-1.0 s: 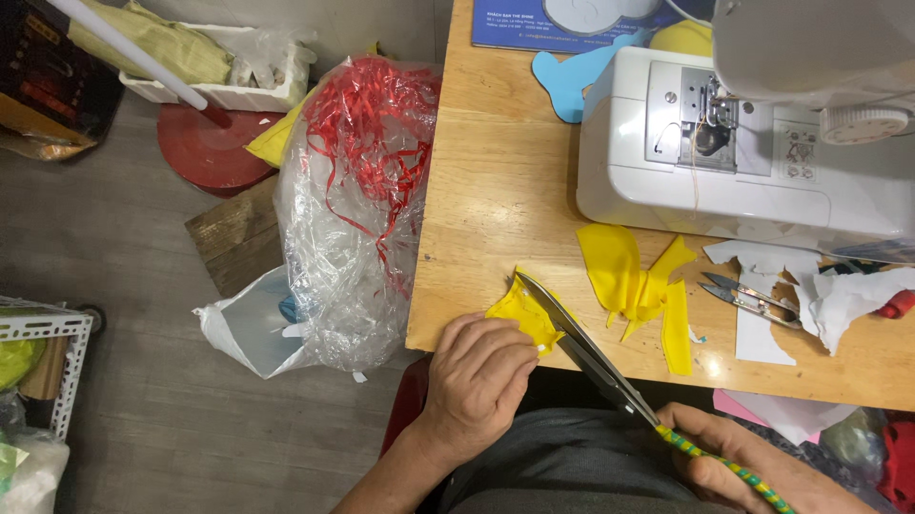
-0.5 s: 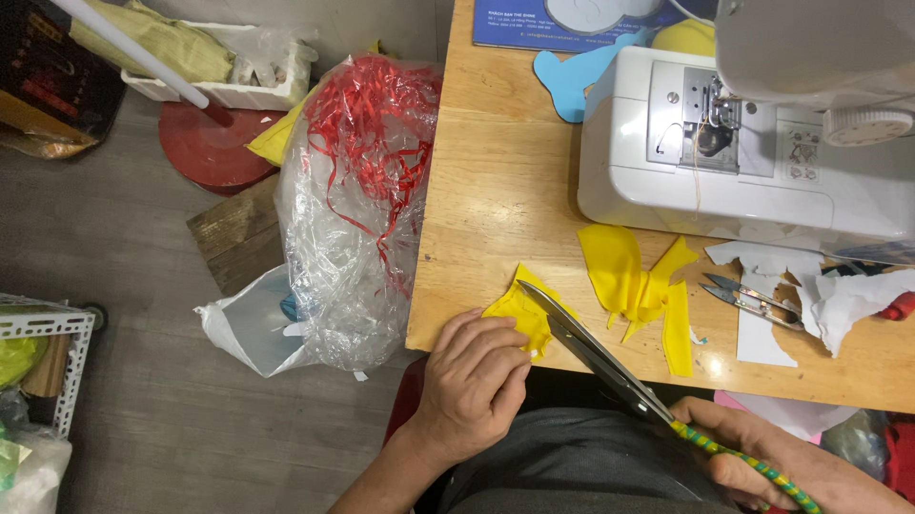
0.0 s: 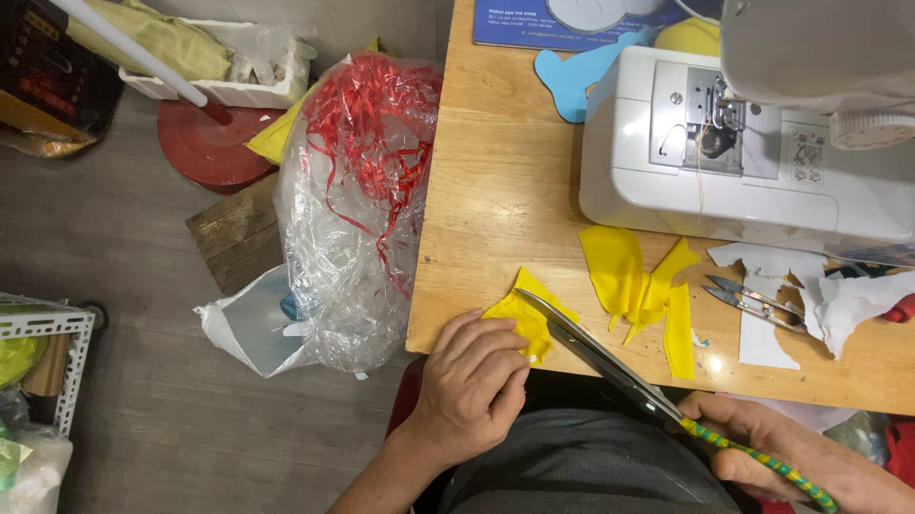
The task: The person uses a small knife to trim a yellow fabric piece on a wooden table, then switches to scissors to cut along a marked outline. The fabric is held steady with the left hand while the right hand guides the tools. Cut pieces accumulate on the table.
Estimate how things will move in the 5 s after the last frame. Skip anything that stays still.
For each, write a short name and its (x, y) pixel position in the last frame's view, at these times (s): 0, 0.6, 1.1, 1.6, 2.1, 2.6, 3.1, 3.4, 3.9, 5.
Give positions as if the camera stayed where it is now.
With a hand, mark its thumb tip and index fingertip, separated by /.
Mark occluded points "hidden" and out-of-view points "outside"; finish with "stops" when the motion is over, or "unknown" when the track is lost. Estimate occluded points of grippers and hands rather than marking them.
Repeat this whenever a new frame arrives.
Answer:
stitched yellow fabric piece: (519, 320) (516, 323) (517, 322) (515, 326) (519, 320) (525, 319) (526, 320) (526, 320) (527, 320) (507, 284)
left hand: (520, 363)/(521, 367) (507, 363)/(507, 364) (505, 362)/(505, 363) (504, 364)/(505, 366) (520, 363)/(518, 366) (531, 355)/(530, 360) (529, 357)/(530, 363) (529, 362)/(528, 366) (528, 361)/(527, 365) (521, 309)/(517, 278)
right hand: (715, 460)/(655, 429) (725, 458)/(652, 425) (709, 445)/(659, 449) (713, 463)/(658, 434) (714, 463)/(663, 432) (701, 462)/(661, 444) (713, 465)/(679, 413) (699, 445)/(639, 424) (694, 445)/(654, 429) (700, 453)/(688, 453)

